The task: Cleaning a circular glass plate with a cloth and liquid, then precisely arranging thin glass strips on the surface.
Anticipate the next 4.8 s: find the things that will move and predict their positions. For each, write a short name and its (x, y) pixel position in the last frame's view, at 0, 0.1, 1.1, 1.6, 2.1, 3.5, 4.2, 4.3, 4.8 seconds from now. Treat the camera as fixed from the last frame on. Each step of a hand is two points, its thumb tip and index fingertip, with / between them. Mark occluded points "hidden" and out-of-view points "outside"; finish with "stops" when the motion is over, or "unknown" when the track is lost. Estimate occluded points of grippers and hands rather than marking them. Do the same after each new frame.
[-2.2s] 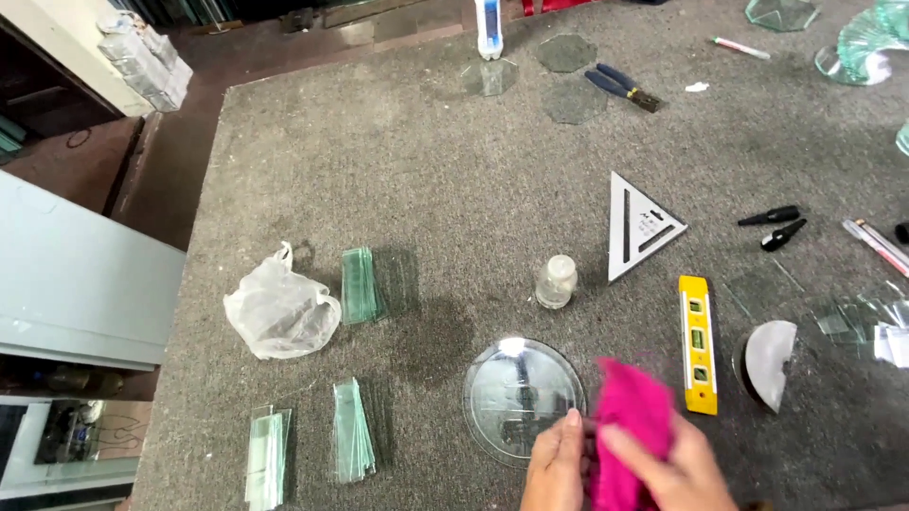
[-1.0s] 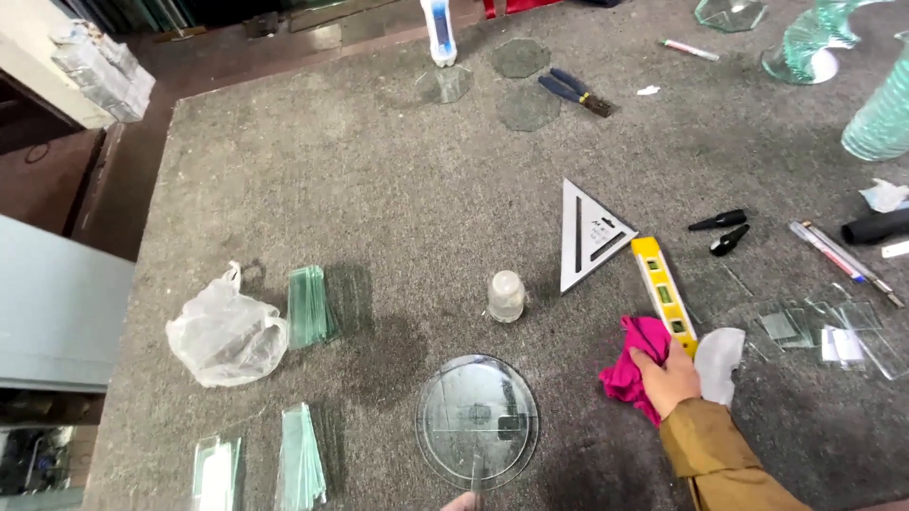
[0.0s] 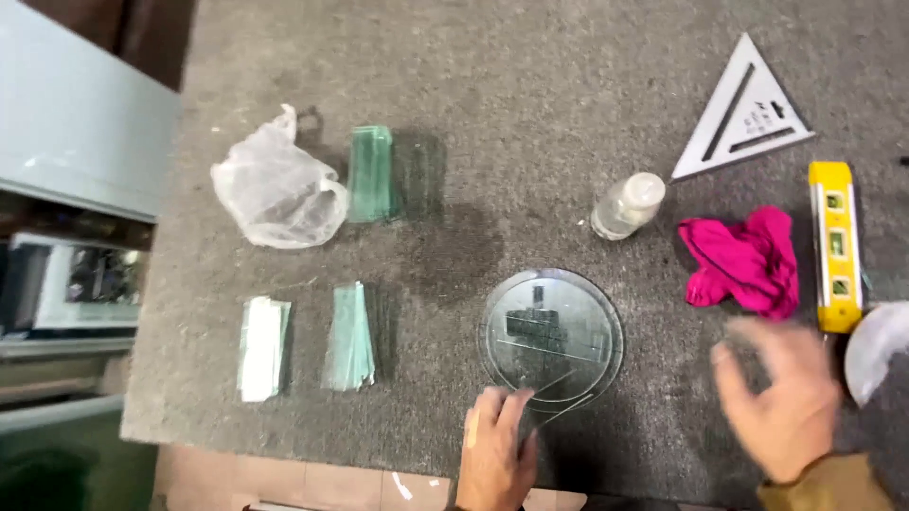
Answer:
thin glass strip: (551, 402) (552, 395) (561, 340) (554, 343) stops
left hand: (529, 434)/(528, 392) (527, 418)/(536, 382) (546, 349)/(546, 324) (501, 355)/(482, 311) (500, 351)/(494, 318) (508, 354)/(498, 321) (504, 351)/(491, 317) stops
right hand: (716, 350)/(727, 327) (686, 377)/(684, 358) (603, 363)/(611, 339) (606, 370)/(616, 340) (603, 372)/(615, 341) (593, 365)/(604, 355) (597, 368)/(608, 356) stops

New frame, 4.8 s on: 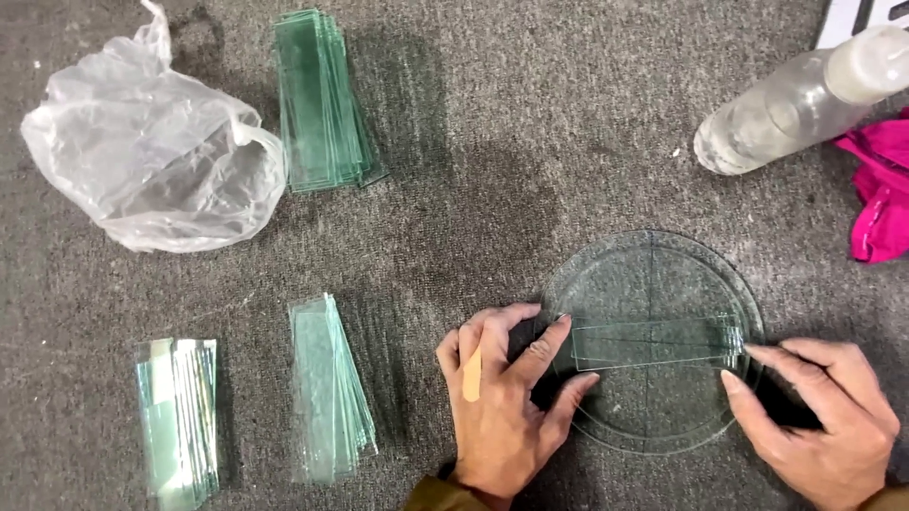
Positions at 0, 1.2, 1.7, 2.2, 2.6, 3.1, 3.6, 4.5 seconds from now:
left hand: (595, 375)/(568, 326) (596, 367)/(573, 320) (590, 372)/(562, 318) (605, 376)/(566, 314) (603, 396)/(567, 318) (601, 414)/(548, 325) (573, 373)/(543, 303) (588, 377)/(543, 303)
right hand: (729, 365)/(756, 348) (723, 373)/(747, 350) (728, 368)/(754, 346) (720, 372)/(758, 340) (746, 374)/(777, 326) (743, 374)/(786, 317) (766, 363)/(780, 308) (720, 383)/(750, 308)

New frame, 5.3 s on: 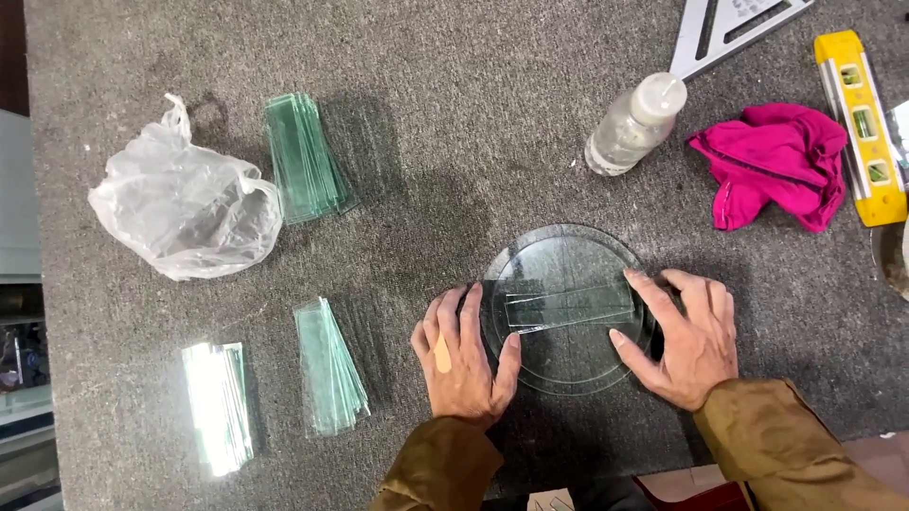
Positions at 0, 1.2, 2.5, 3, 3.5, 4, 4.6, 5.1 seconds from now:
left hand: (512, 336)/(477, 288) (529, 315)/(512, 281) (534, 313)/(507, 278) (538, 314)/(511, 281) (536, 313)/(511, 281) (531, 313)/(507, 280) (532, 312)/(506, 278) (539, 311)/(505, 274)
right hand: (615, 336)/(631, 273) (621, 334)/(640, 295) stops

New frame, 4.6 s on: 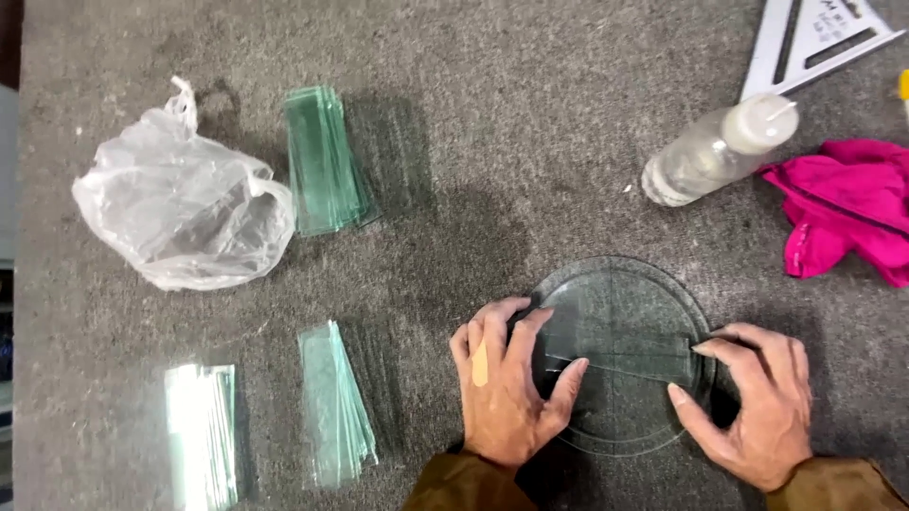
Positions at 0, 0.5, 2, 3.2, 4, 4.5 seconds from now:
thin glass strip: (621, 352) (618, 351) (618, 354) (618, 354) (598, 352) (605, 345)
left hand: (583, 361)/(549, 316) (591, 361)/(549, 312) (565, 459)/(496, 376) (554, 368)/(529, 344) (541, 374)/(528, 336) (536, 371)/(530, 332)
right hand: (676, 388)/(703, 348) (668, 392)/(696, 351) (740, 401)/(743, 381) (719, 402)/(712, 392) (663, 395)/(681, 377) (674, 399)/(691, 384)

